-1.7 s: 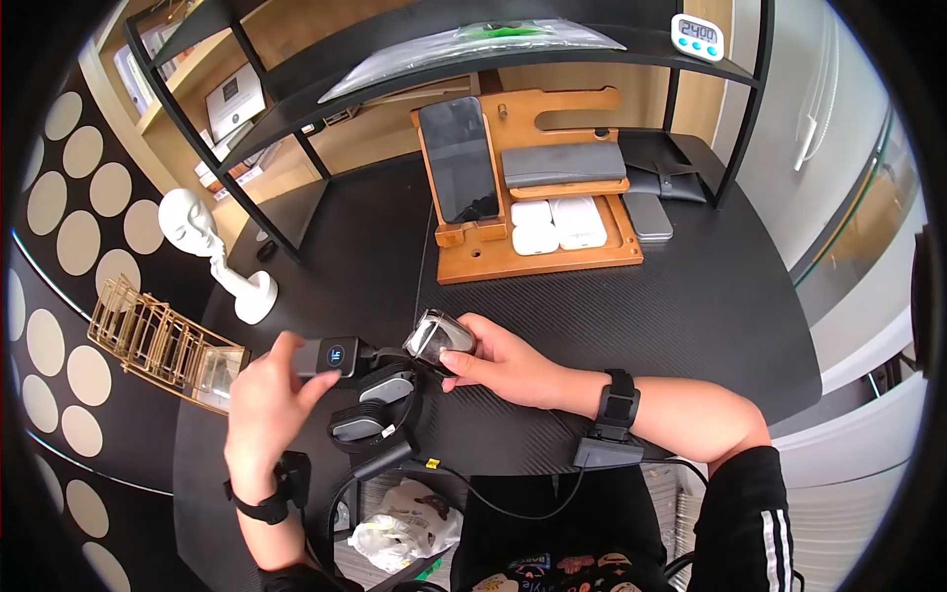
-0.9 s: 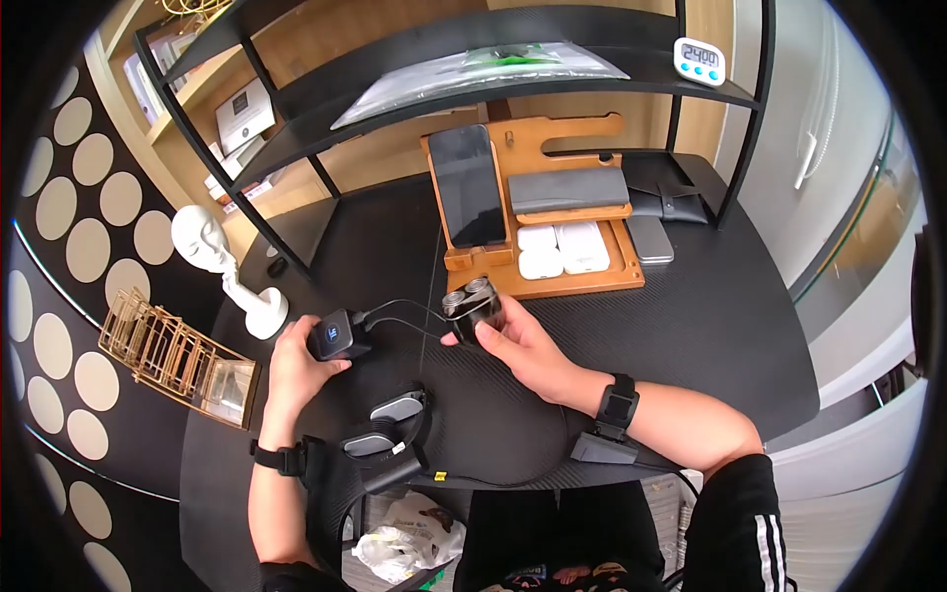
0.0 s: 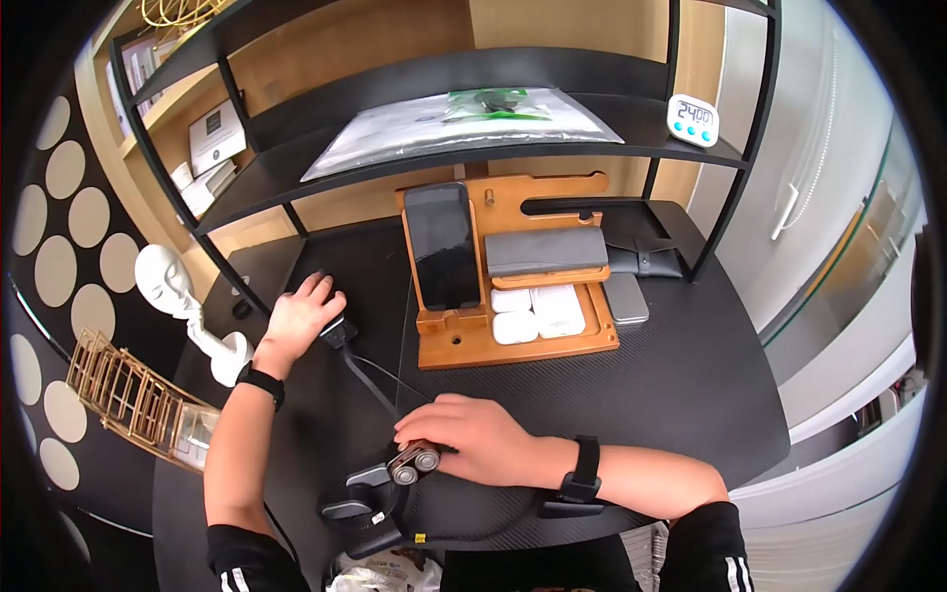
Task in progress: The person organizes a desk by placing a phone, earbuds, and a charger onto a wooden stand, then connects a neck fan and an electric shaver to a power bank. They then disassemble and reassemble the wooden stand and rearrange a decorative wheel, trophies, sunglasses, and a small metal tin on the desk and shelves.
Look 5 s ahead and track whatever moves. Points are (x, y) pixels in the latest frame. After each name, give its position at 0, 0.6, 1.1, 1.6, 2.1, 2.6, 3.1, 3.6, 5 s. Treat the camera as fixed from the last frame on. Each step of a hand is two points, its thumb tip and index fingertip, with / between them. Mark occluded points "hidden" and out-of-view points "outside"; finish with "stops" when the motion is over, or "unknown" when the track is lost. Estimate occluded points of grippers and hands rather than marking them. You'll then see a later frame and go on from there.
black power bank with display: (333, 320) (334, 284) (338, 276) (329, 282) stops
silver electric shaver: (414, 460) (399, 372) (406, 370) (408, 372) (375, 359) (320, 397) (392, 350) (402, 343) (391, 341)
black folding neck fan: (367, 508) (367, 508) (367, 508) (367, 508) (367, 508) (367, 508) (367, 508) (367, 508) (331, 465)
black cable with yellow tag: (473, 536) (473, 536) (473, 536) (473, 536) (473, 536) (473, 521) (465, 511) (468, 510) (426, 537)
left hand: (322, 310)/(335, 295) (324, 285)/(337, 271) (345, 305)/(333, 271) (380, 374)/(375, 331) (377, 387)/(358, 341) (333, 422)/(316, 374) (394, 374)/(380, 334) (399, 365)/(399, 319) (325, 483)/(333, 464)
right hand: (426, 457)/(408, 437) (383, 389)/(384, 353) (396, 378)/(402, 361) (398, 384)/(402, 360) (400, 385)/(404, 356) (406, 400)/(395, 383) (380, 426)/(366, 430) (389, 417)/(381, 416) (373, 425)/(360, 402)

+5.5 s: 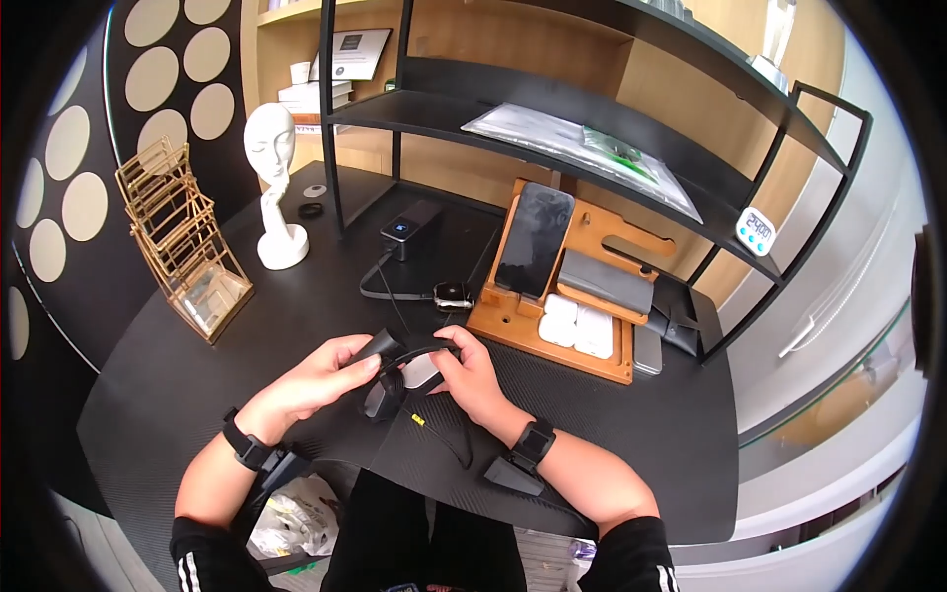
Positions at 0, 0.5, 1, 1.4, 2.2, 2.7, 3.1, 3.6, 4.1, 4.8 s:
black folding neck fan: (397, 367) (396, 364) (391, 368) (393, 354) (415, 383) (415, 388) (417, 389) (413, 394) (379, 389) (394, 392)
left hand: (386, 369)/(399, 361) (385, 391)/(386, 349) (372, 383)/(362, 365) (381, 403)/(391, 393) (397, 451)/(388, 425) (392, 417)/(378, 389) (392, 432)/(386, 375) (387, 394)/(381, 329) (347, 334)/(356, 313) (368, 354)/(379, 334)
right hand: (430, 351)/(427, 343) (435, 342)/(428, 326) (416, 370)/(409, 357) (453, 329)/(401, 351) (453, 351)/(420, 330) (451, 354)/(415, 333) (454, 352)/(414, 334) (457, 351)/(410, 339) (430, 364)/(400, 356) (438, 343)/(415, 343)

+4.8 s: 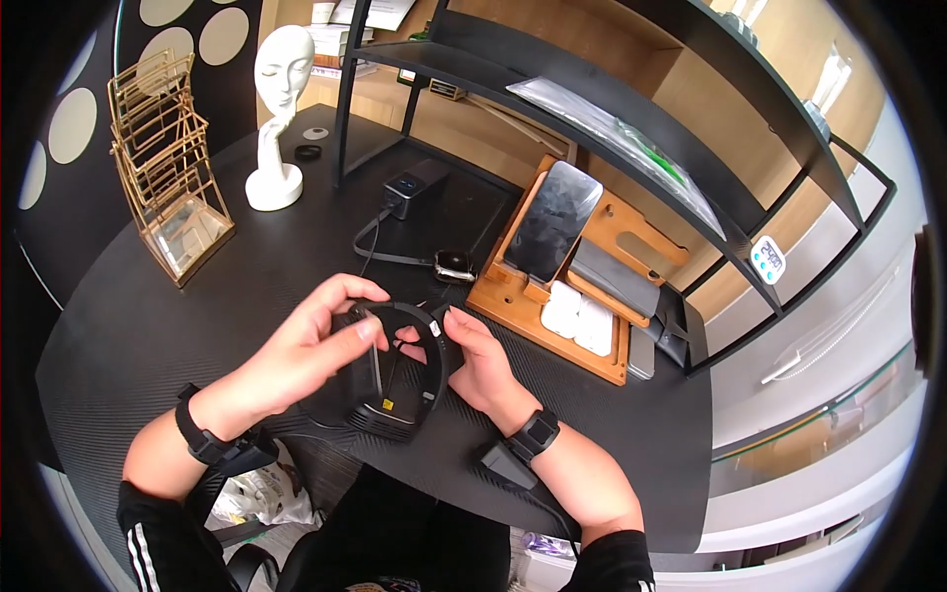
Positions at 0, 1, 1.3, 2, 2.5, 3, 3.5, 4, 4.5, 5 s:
black folding neck fan: (389, 367) (357, 299) (362, 302) (362, 320) (371, 310) (364, 317) (298, 249) (272, 235) (273, 207) (262, 182)
black cable with yellow tag: (333, 425) (333, 425) (333, 425) (333, 425) (333, 425) (333, 425) (333, 425) (333, 425) (333, 425) (290, 273)
left hand: (373, 321)/(386, 298) (303, 251)/(306, 244) (328, 263)/(330, 247) (331, 279)/(322, 260) (361, 311)/(347, 273) (354, 314)/(338, 278) (283, 243)/(274, 208) (250, 229)/(245, 206) (248, 204)/(244, 176) (228, 188)/(225, 160)
right hand: (445, 317)/(416, 313) (397, 372)/(398, 299) (398, 366)/(393, 325) (385, 393)/(376, 349) (403, 357)/(411, 308) (391, 379)/(388, 319) (383, 387)/(399, 296) (383, 388)/(371, 335) (371, 349)/(363, 309) (274, 329)/(283, 308)

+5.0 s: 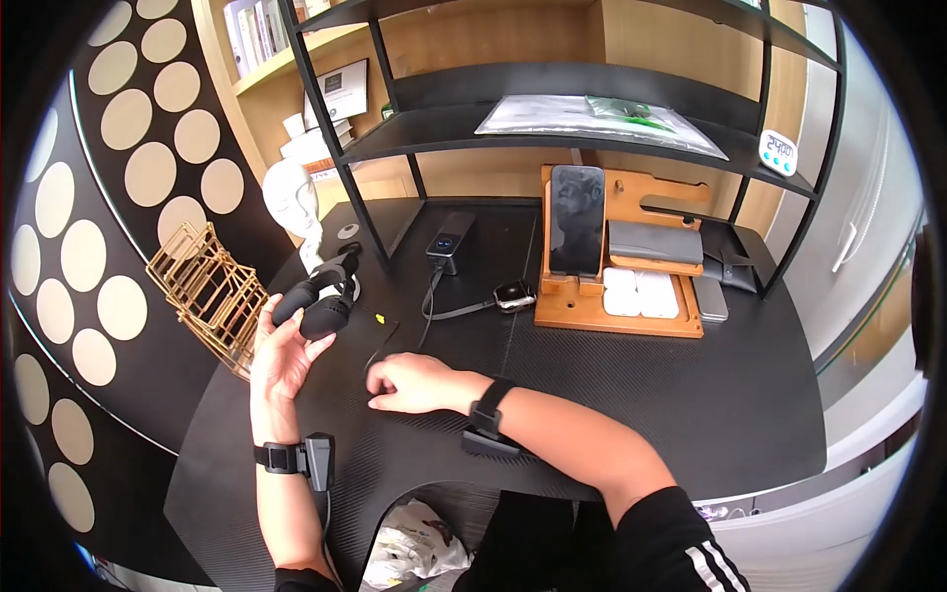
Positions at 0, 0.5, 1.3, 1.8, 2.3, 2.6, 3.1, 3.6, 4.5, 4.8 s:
black folding neck fan: (321, 297) (361, 313) (364, 315) (366, 329) (363, 330) (366, 324) (370, 316) (375, 325) (383, 322) (390, 302)
black cable with yellow tag: (373, 360) (458, 379) (467, 380) (465, 379) (460, 375) (462, 373) (465, 371) (473, 363) (448, 378) (448, 378)
left hand: (296, 314)/(282, 293) (344, 317)/(331, 292) (350, 318)/(349, 297) (351, 340)/(345, 314) (370, 363)/(351, 321) (378, 363)/(365, 341) (327, 299)/(336, 304) (335, 313)/(353, 316) (376, 347)/(367, 317) (381, 327)/(372, 303)
right hand: (379, 407)/(380, 387) (466, 406)/(485, 417) (480, 414)/(495, 421) (478, 412)/(491, 420) (477, 411)/(489, 417) (477, 411)/(489, 415) (477, 403)/(485, 401) (475, 396)/(485, 398) (478, 385)/(476, 385) (481, 386)/(476, 387)

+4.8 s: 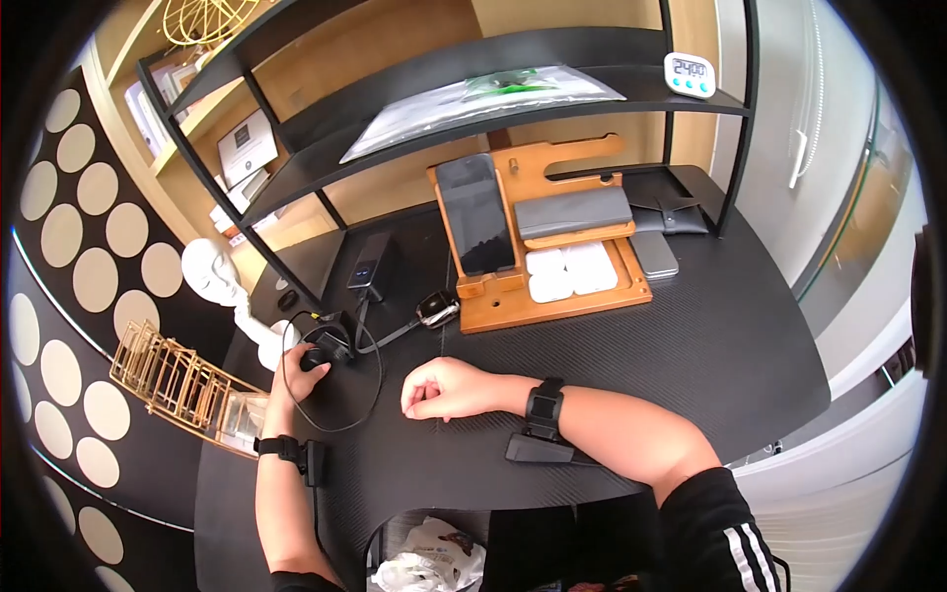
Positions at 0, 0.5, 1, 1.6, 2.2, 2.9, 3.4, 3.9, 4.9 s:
black power bank with display: (368, 265) (368, 265) (368, 265) (374, 259) (387, 258) (382, 270) stops
silver electric shaver: (436, 308) (436, 308) (436, 308) (436, 308) (436, 308) (438, 305) (435, 327) stops
left hand: (326, 369)/(313, 348) (317, 366)/(308, 340) (266, 330)/(261, 310) (384, 280)/(362, 253) (398, 277)/(379, 257) (451, 311)/(443, 287) (446, 341)/(449, 309) (454, 279)/(441, 240) (689, 316)/(678, 300)
right hand: (413, 413)/(411, 414) (415, 414)/(413, 415) (417, 413)/(415, 415) (417, 414)/(414, 415) (421, 414)/(419, 416) (422, 415)/(422, 415) (421, 417)/(421, 418) (441, 281)/(392, 310) (710, 77)/(725, 57)

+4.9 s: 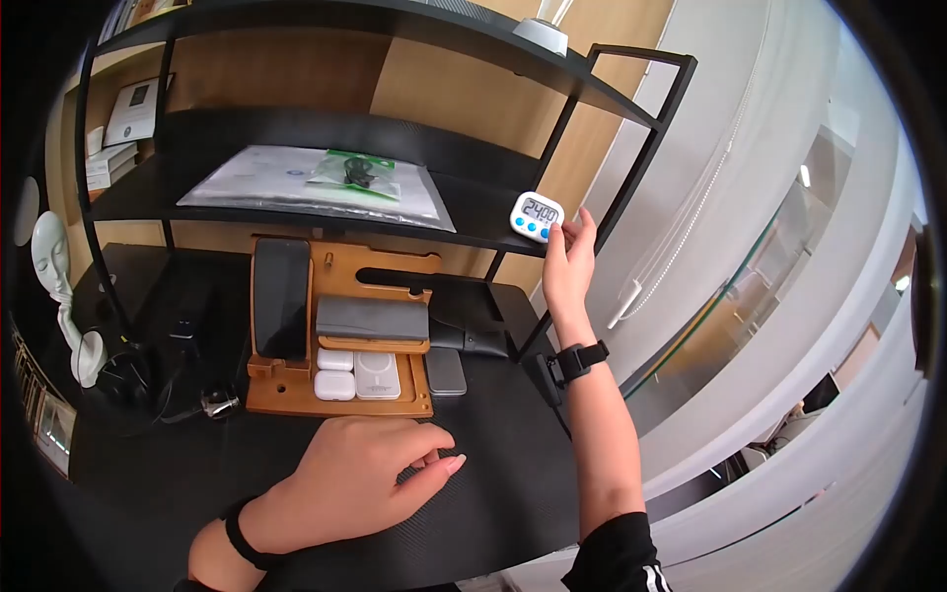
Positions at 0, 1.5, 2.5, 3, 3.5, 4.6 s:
left hand: (449, 469)/(441, 451) (299, 385)/(278, 335) (336, 344)/(302, 253) (427, 477)/(441, 395) (406, 465)/(408, 456) (214, 279)/(220, 296)
right hand: (558, 226)/(585, 210) (389, 326)/(402, 300) (364, 346)/(368, 303) (337, 436)/(308, 404) (318, 423)/(327, 384) (440, 365)/(471, 375)

